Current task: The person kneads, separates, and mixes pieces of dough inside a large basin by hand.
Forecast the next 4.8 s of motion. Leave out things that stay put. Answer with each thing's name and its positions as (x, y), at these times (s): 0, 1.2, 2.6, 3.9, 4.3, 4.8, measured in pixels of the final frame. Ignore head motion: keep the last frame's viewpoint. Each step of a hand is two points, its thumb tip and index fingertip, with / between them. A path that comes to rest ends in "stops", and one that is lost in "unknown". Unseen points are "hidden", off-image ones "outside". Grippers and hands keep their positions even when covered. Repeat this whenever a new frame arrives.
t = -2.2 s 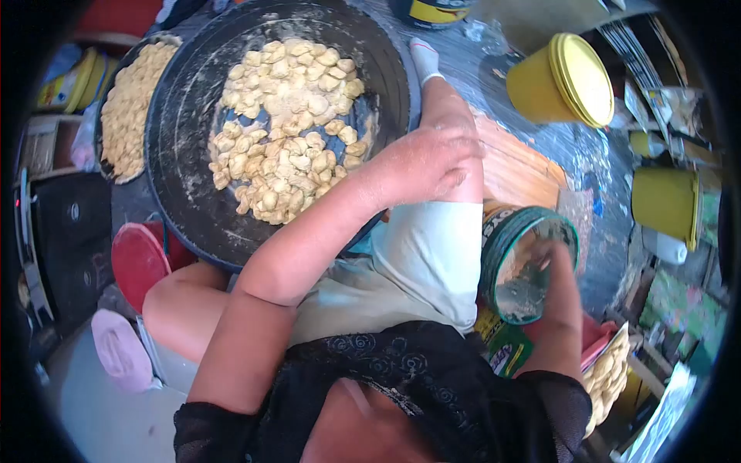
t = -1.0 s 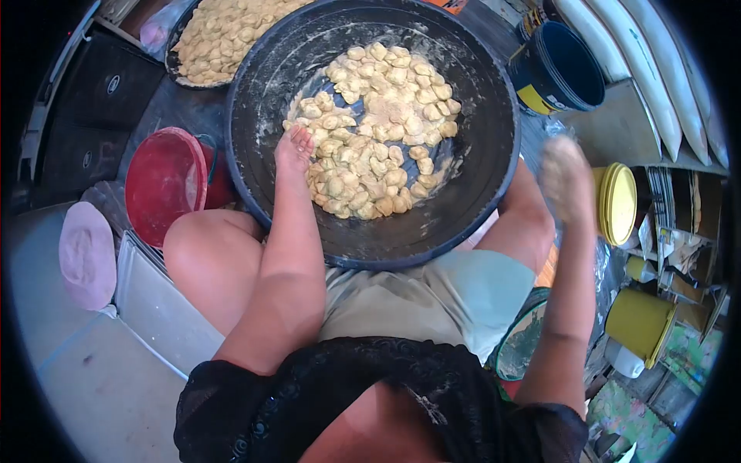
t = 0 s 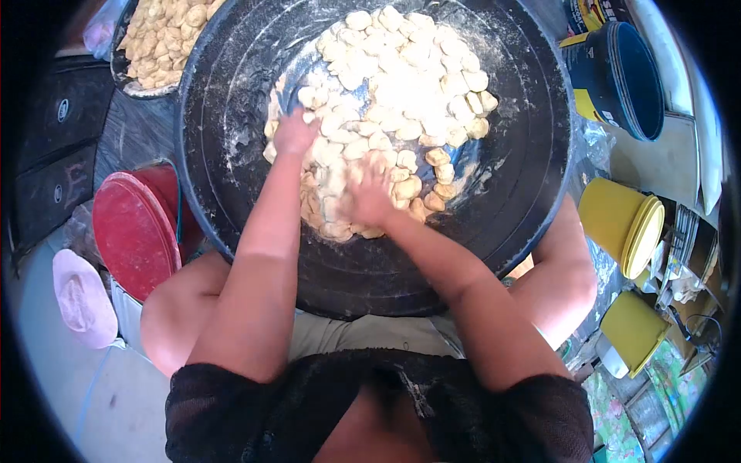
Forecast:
bunch of dough pieces: (345, 174) (331, 183) (323, 202) (337, 180) (348, 191) (345, 196)
left hand: (321, 123)/(298, 106) (300, 148)/(302, 146) (302, 144)/(322, 161) (308, 132)/(296, 129) (334, 149)/(328, 124) (338, 168)/(330, 144)
right hand: (347, 202)/(354, 171) (308, 126)/(318, 94) (357, 180)/(331, 187) (334, 123)/(343, 90) (364, 167)/(365, 149) (370, 195)/(363, 185)

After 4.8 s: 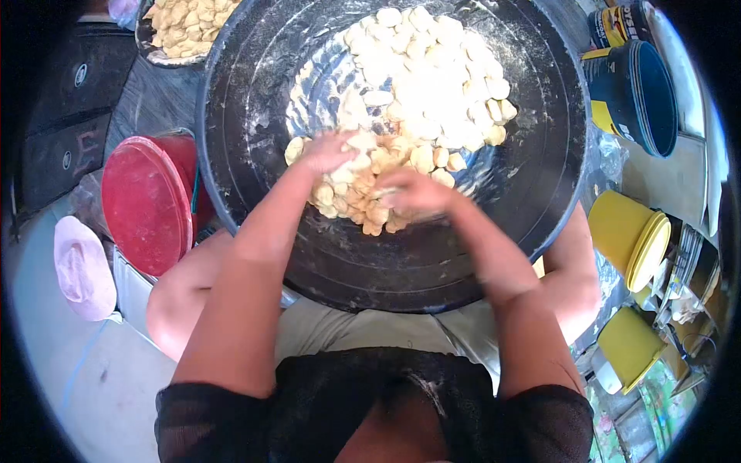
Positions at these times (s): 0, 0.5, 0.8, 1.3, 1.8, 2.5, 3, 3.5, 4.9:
bunch of dough pieces: (361, 185) (347, 184) (365, 200) (360, 198) (350, 199) (362, 224) (313, 57) outside hidden
handful of dough pieces: hidden hidden hidden hidden hidden hidden (344, 157) (344, 157) (359, 164)
left hand: (359, 155)/(351, 131) (340, 140)/(329, 137) (349, 166)/(338, 158) (336, 153)/(315, 149) (329, 137)/(334, 152) (361, 189)/(353, 182) (248, 13)/(270, 18) unknown
right hand: (391, 183)/(383, 174) (377, 168)/(369, 178) (388, 189)/(395, 186) (381, 199)/(406, 193) (381, 179)/(363, 193) (376, 194)/(353, 204) (299, 16)/(258, 34) unknown

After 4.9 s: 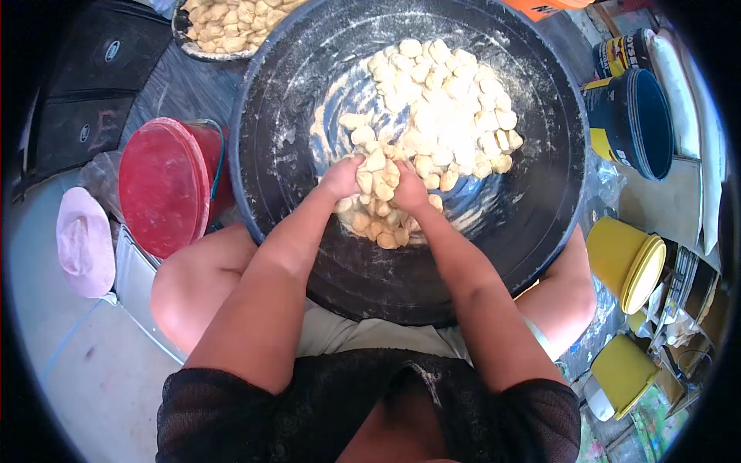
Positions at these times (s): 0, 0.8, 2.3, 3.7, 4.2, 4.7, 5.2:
handful of dough pieces: (377, 177) outside hidden hidden hidden hidden hidden
handful of dough pieces: hidden (348, 176) (388, 212) (295, 9) hidden hidden hidden
few coated dough pieces: hidden hidden hidden (386, 217) (395, 224) (396, 228) (394, 233)
left hand: (365, 189)/(365, 159) outside (367, 213)/(374, 196) unknown
right hand: (389, 186)/(391, 162) outside (408, 230)/(406, 203) unknown

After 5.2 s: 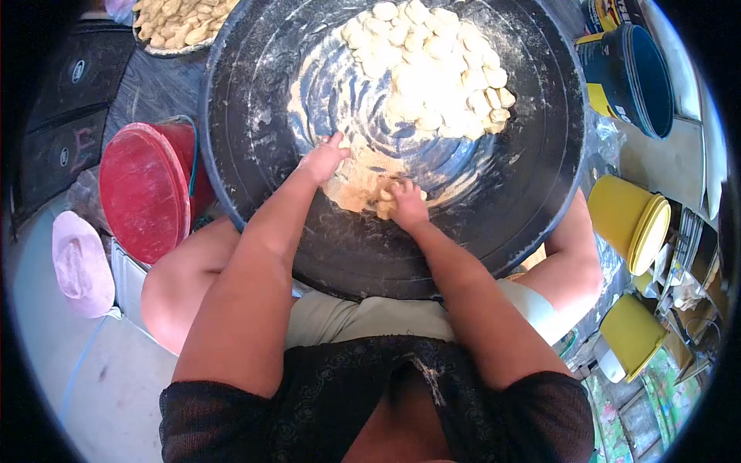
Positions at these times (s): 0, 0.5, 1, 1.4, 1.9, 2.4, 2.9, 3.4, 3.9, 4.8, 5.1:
few coated dough pieces: (388, 201) (414, 194) outside hidden hidden hidden hidden hidden hidden hidden hidden
clump of stuck dough pieces: (394, 39) (394, 39) (394, 39) (394, 39) (402, 32) (406, 34) (374, 109) (373, 114) (437, 270) (421, 256) (416, 251)
left hand: (333, 163)/(347, 154) (323, 190)/(337, 182) outside outside (384, 17)/(365, 19) (405, 38)/(398, 31) (354, 89)/(370, 83) (311, 55)/(376, 59) (426, 273)/(467, 218) (378, 231)/(473, 181) (387, 202)/(466, 180)
right hand: (391, 212)/(392, 187) (423, 200)/(408, 178) outside (460, 75)/(467, 77) (403, 78)/(387, 87) (412, 28)/(427, 7) (396, 86)/(393, 73) (469, 153)/(463, 102) (613, 268)/(577, 197) (444, 325)/(476, 185) (461, 260)/(457, 216)

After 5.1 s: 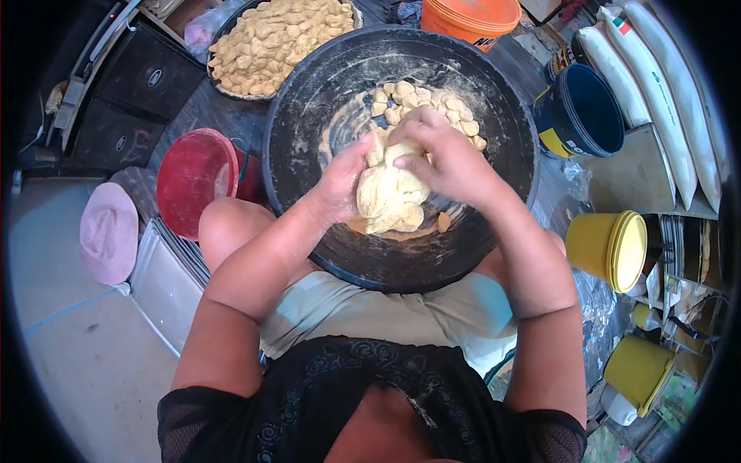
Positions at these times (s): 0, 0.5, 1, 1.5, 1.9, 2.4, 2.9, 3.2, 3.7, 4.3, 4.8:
clump of stuck dough pieces: (388, 188) (378, 185) (367, 185) (363, 195) (362, 191) (379, 143) (369, 150) (352, 141) (384, 187) (373, 175) (360, 183)
left hand: (368, 134)/(407, 141) (364, 144)/(400, 143) (369, 160)/(396, 154) (359, 130)/(398, 143) (347, 127)/(377, 127) (366, 144)/(388, 132) (363, 130)/(381, 127) (356, 132)/(369, 115) (381, 184)/(409, 138) (376, 147)/(396, 151) (374, 173)/(383, 134)
right hand: (400, 159)/(395, 138) (415, 160)/(414, 127) (435, 111)/(430, 96) (393, 144)/(386, 112) (388, 182)/(379, 144) (434, 101)/(437, 91) (387, 174)/(379, 143) (423, 149)/(423, 116) (429, 98)/(419, 92) (413, 138)/(408, 108) (399, 159)/(386, 138)

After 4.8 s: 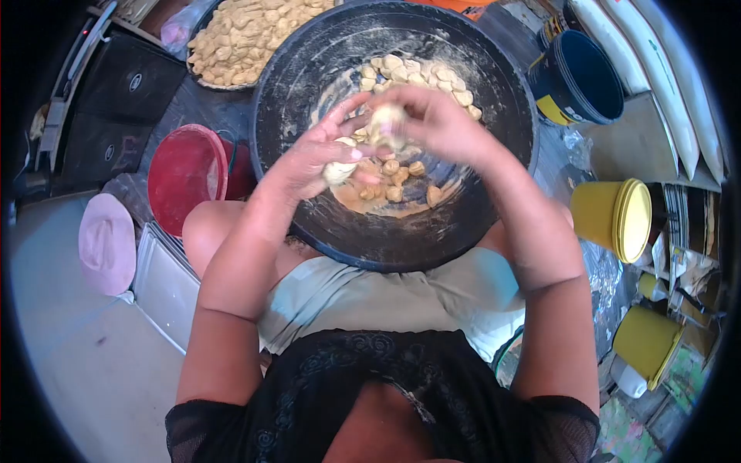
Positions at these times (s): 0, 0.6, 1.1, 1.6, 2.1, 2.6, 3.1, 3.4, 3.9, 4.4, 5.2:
clump of stuck dough pieces: (347, 160) (384, 142) hidden hidden hidden hidden hidden hidden hidden hidden hidden
small clump of dough pieces: hidden (408, 85) (408, 85) (392, 84) (359, 145) (358, 146) (362, 149) (362, 138) stops
left hand: (362, 147)/(369, 106) (331, 140)/(325, 135) (356, 140)/(351, 140) (339, 114)/(342, 119) (342, 116)/(357, 122) (342, 121)/(353, 120) (353, 118)/(361, 115) (350, 107)/(360, 104) (338, 106)/(346, 103) (356, 111)/(364, 109) (357, 108)/(370, 115)
right hand: (387, 131)/(371, 109) (453, 150)/(456, 144) (384, 117)/(387, 113) (388, 72)/(401, 67) (360, 122)/(358, 112) (360, 125)/(360, 114) (378, 96)/(379, 89) (353, 131)/(354, 116) (347, 145)/(345, 137) (392, 119)/(390, 109) (368, 124)/(367, 116)

